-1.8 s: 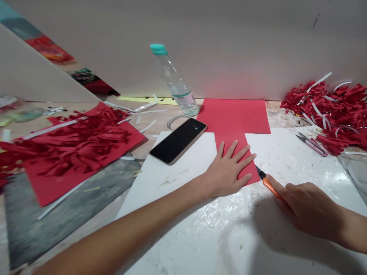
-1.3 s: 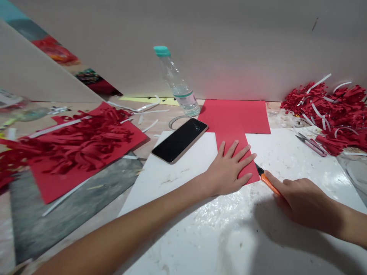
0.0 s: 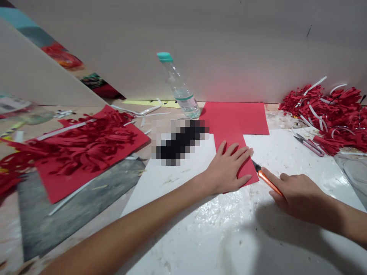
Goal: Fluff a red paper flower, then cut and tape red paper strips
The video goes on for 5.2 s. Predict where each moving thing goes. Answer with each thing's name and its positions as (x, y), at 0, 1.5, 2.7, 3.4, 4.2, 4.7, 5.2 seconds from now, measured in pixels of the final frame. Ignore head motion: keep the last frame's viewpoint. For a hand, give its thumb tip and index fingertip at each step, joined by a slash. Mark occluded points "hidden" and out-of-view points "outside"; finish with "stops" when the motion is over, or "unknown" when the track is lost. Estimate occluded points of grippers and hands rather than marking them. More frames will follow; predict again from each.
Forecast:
orange utility knife: (264, 177) (262, 169) (261, 171) (261, 170) (261, 173) stops
red paper strip: (232, 148) (231, 148) (232, 151) (231, 151) (231, 155) stops

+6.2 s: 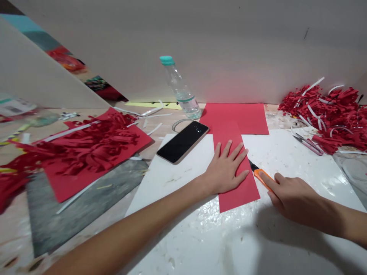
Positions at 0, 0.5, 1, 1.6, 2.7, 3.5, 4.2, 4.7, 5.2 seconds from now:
red paper strip: (232, 160) (232, 159) (232, 159) (233, 167) (234, 172) (236, 179) stops

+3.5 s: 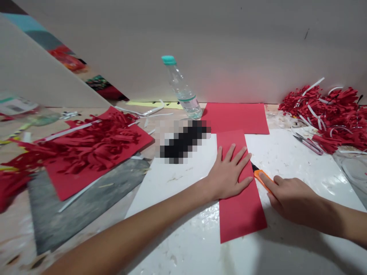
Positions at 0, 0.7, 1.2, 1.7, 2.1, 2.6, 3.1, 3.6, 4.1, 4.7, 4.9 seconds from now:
red paper strip: (236, 178) (236, 178) (236, 179) (236, 179) (236, 179) (235, 179) (236, 187) (236, 187) (236, 186) (236, 193) (236, 196)
right hand: (275, 192)/(260, 174) (274, 187)/(260, 171) (274, 188)/(260, 171) (273, 186)/(259, 170) (272, 185)/(259, 170) (271, 185)/(258, 169) (275, 187)/(259, 172) (273, 187)/(259, 172) (272, 185)/(259, 169) (275, 190)/(261, 173) (277, 192)/(261, 176)

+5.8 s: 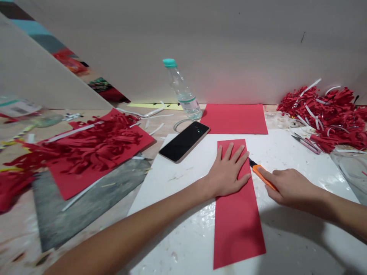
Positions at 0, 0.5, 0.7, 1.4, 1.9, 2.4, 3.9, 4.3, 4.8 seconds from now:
red paper strip: (235, 195) (235, 200) (236, 200) (235, 201) (235, 201) hidden (235, 212) stops

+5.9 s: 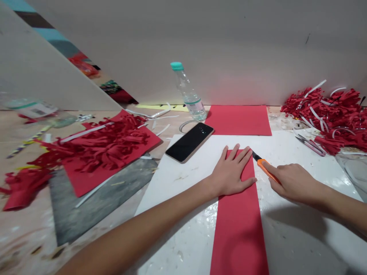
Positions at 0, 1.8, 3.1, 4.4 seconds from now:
orange utility knife: (263, 164) (278, 113) (254, 115) (261, 114)
red paper strip: (239, 212) (253, 157) (250, 130) (244, 185)
red paper strip: hidden (245, 173) (248, 117) (248, 117)
left hand: (257, 180)/(252, 152) (242, 124)/(236, 114) (231, 120)/(224, 106) (231, 139)/(235, 141)
right hand: (273, 178)/(262, 163) (278, 122)/(279, 110) (261, 116)/(258, 114) (298, 118)/(294, 116)

